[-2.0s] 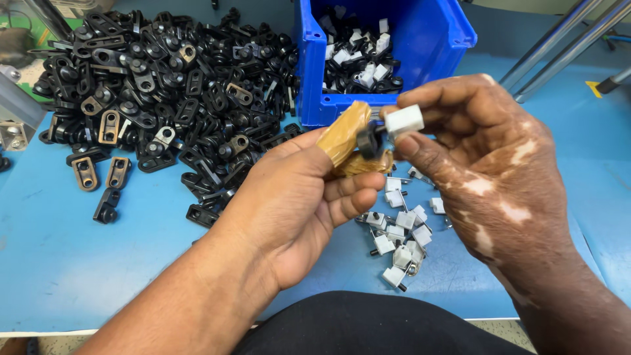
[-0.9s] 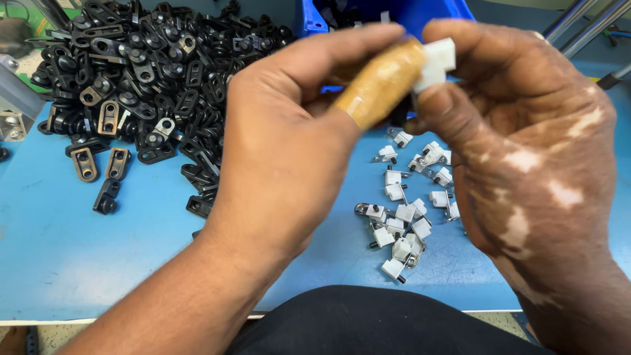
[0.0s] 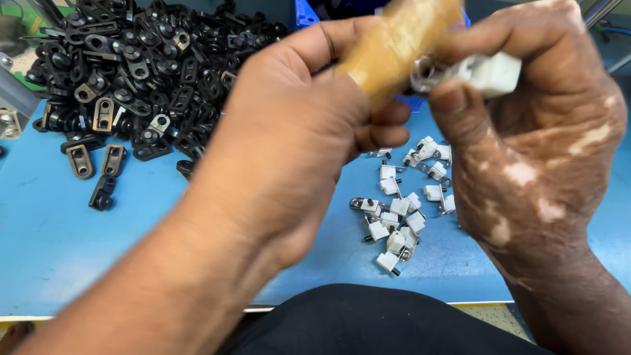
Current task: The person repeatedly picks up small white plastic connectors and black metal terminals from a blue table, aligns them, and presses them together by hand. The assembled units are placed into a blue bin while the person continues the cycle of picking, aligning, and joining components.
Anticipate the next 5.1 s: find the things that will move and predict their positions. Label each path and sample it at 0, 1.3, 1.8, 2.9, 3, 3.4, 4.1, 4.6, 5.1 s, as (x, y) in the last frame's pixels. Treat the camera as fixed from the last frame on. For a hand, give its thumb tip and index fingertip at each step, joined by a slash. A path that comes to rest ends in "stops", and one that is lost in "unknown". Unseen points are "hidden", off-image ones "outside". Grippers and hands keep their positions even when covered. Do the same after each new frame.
white plastic connector: (483, 75) (420, 134) (400, 136) hidden hidden hidden hidden hidden hidden
black metal terminal: (418, 81) (439, 94) (391, 118) hidden hidden hidden hidden hidden hidden
white plastic connector: (370, 206) (370, 206) (370, 206) (390, 163) (411, 146) (403, 143) (417, 78) (421, 84) (483, 115)
black metal terminal: hidden hidden hidden (356, 175) (372, 164) (374, 164) (400, 125) (388, 121) (417, 124)
left hand: (379, 84)/(388, 57) (393, 118)/(395, 99) (356, 127)/(369, 120) (354, 141)/(369, 151) (359, 140)/(381, 150) (341, 151)/(362, 146) (390, 106)/(397, 58) (383, 83)/(396, 67) (400, 105)/(398, 84)
right hand: (433, 93)/(455, 76) (389, 158)/(443, 107) (386, 157)/(420, 119) (366, 174)/(364, 141) (398, 154)/(415, 135) (406, 154)/(394, 136) (415, 105)/(424, 63) (410, 108)/(447, 73) (419, 121)/(442, 104)

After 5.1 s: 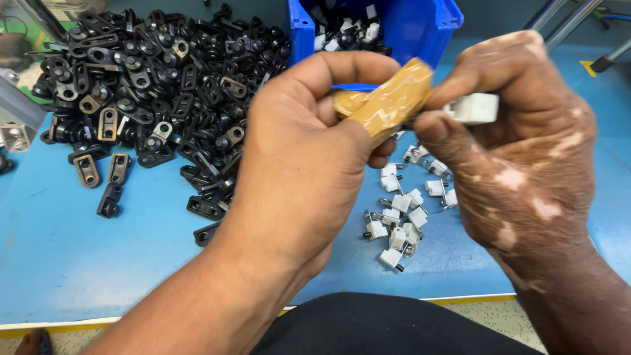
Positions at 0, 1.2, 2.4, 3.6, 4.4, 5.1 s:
white plastic connector: (473, 108) (413, 110) hidden hidden hidden hidden
black metal terminal: (412, 120) (423, 63) hidden hidden hidden hidden
white plastic connector: (388, 171) (388, 171) (388, 170) (378, 150) (392, 138) (408, 75)
black metal terminal: hidden hidden (299, 142) (323, 218) (366, 171) (380, 91)
left hand: (394, 102)/(392, 82) (367, 116)/(369, 63) (304, 155)/(295, 138) (318, 228)/(308, 207) (338, 149)/(358, 151) (393, 107)/(393, 53)
right hand: (413, 117)/(435, 99) (385, 141)/(437, 85) (379, 188)/(374, 163) (372, 161)/(369, 148) (395, 156)/(399, 129) (414, 84)/(405, 57)

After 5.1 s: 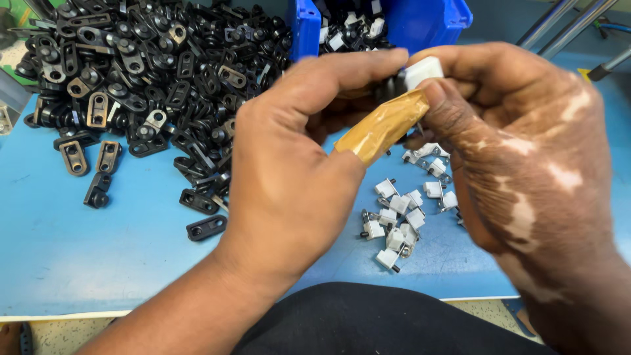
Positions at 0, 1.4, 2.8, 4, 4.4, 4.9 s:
white plastic connector: (423, 74) (400, 39) (434, 112) hidden hidden hidden
black metal terminal: (391, 89) hidden (420, 75) hidden hidden hidden
white plastic connector: (385, 188) (385, 188) (385, 188) (401, 117) (425, 81) (438, 78)
black metal terminal: hidden (331, 215) (331, 215) (362, 119) (391, 98) (396, 133)
left hand: (406, 107)/(409, 50) (344, 44)/outside (353, 152)/(357, 66) (340, 134)/(370, 131) (404, 110)/(411, 63) (388, 102)/(387, 80)
right hand: (428, 83)/(418, 55) (362, 43)/(394, 29) (381, 148)/(416, 77) (404, 139)/(409, 107) (413, 99)/(414, 69) (410, 112)/(458, 63)

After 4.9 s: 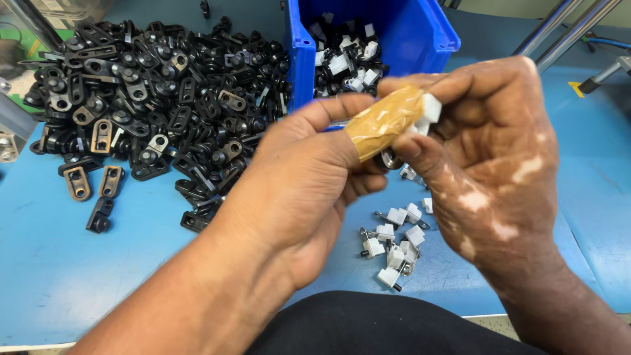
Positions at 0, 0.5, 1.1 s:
white plastic connector: (425, 112) (458, 97) (481, 114)
black metal terminal: (390, 158) (395, 111) (410, 100)
left hand: (382, 127)/(381, 106) (384, 79)/(389, 72) (380, 92)/(386, 64)
right hand: (402, 139)/(446, 92) (424, 102)/(447, 80) (426, 106)/(442, 92)

